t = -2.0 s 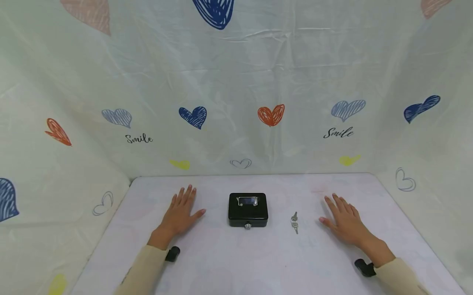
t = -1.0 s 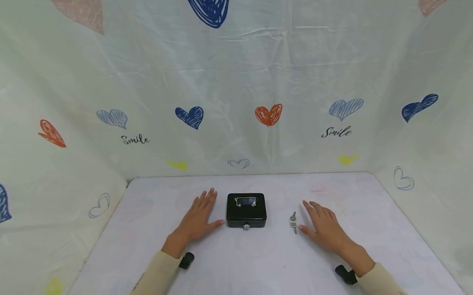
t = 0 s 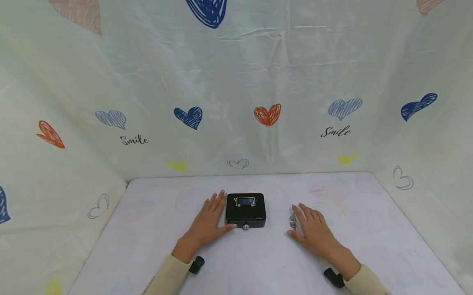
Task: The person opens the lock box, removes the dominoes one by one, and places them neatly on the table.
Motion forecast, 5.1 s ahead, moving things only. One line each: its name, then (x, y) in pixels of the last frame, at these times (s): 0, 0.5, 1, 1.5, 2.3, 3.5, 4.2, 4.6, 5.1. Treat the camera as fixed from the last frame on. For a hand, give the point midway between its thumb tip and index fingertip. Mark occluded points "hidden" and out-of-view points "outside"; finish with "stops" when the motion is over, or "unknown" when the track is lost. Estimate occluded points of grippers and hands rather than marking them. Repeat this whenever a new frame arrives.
small silver keys on a ring: (293, 221) (293, 221) (293, 221) (293, 221) (292, 218) (286, 216) (278, 222) (273, 224) (269, 224)
right hand: (290, 221) (291, 221) (294, 224) (294, 223) (292, 221) (286, 221) (277, 224) (270, 225) (266, 226)

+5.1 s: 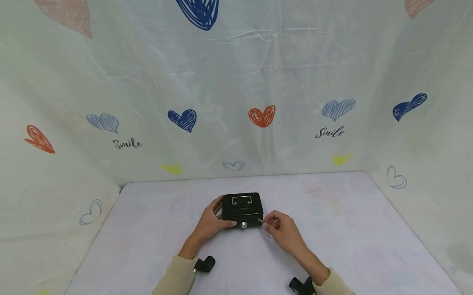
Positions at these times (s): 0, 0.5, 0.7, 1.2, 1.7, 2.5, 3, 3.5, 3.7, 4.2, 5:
small silver keys on a ring: (265, 225) (263, 225) (263, 225) (260, 226) (258, 227) (251, 229) (248, 229) (245, 231) (245, 232) (243, 228) (243, 228)
right hand: (262, 228) (260, 228) (259, 228) (257, 229) (255, 229) (249, 233) (247, 232) (246, 233) (245, 233) (242, 229) (242, 233)

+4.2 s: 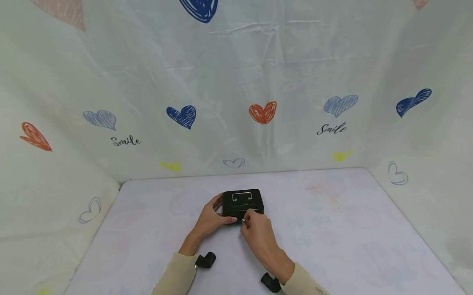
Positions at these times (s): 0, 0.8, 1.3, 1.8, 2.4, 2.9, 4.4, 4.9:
right hand: (242, 227) (242, 231) (242, 230) (243, 229) (243, 231) (243, 233) (245, 238) (245, 240)

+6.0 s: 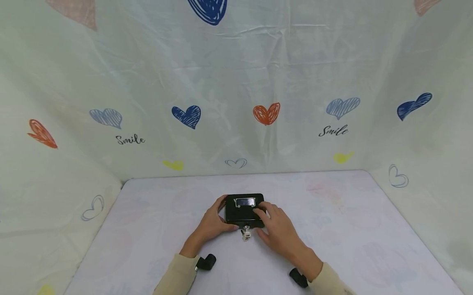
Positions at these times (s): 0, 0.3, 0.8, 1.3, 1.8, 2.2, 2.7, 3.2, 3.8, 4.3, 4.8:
right hand: (253, 222) (255, 215) (253, 213) (253, 214) (254, 214) (254, 214) (254, 214) stops

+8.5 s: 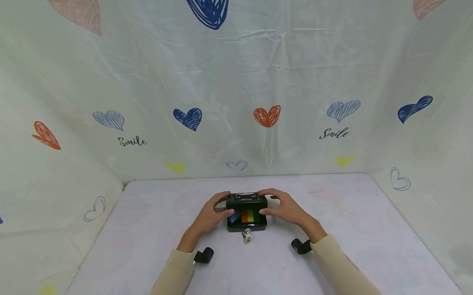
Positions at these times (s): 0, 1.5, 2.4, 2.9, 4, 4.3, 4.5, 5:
left hand: (229, 203) (226, 193) (224, 189) (222, 189) (226, 199) (228, 205) (229, 208) (230, 213)
right hand: (256, 205) (258, 192) (262, 185) (262, 185) (261, 194) (261, 198) (261, 201) (261, 205)

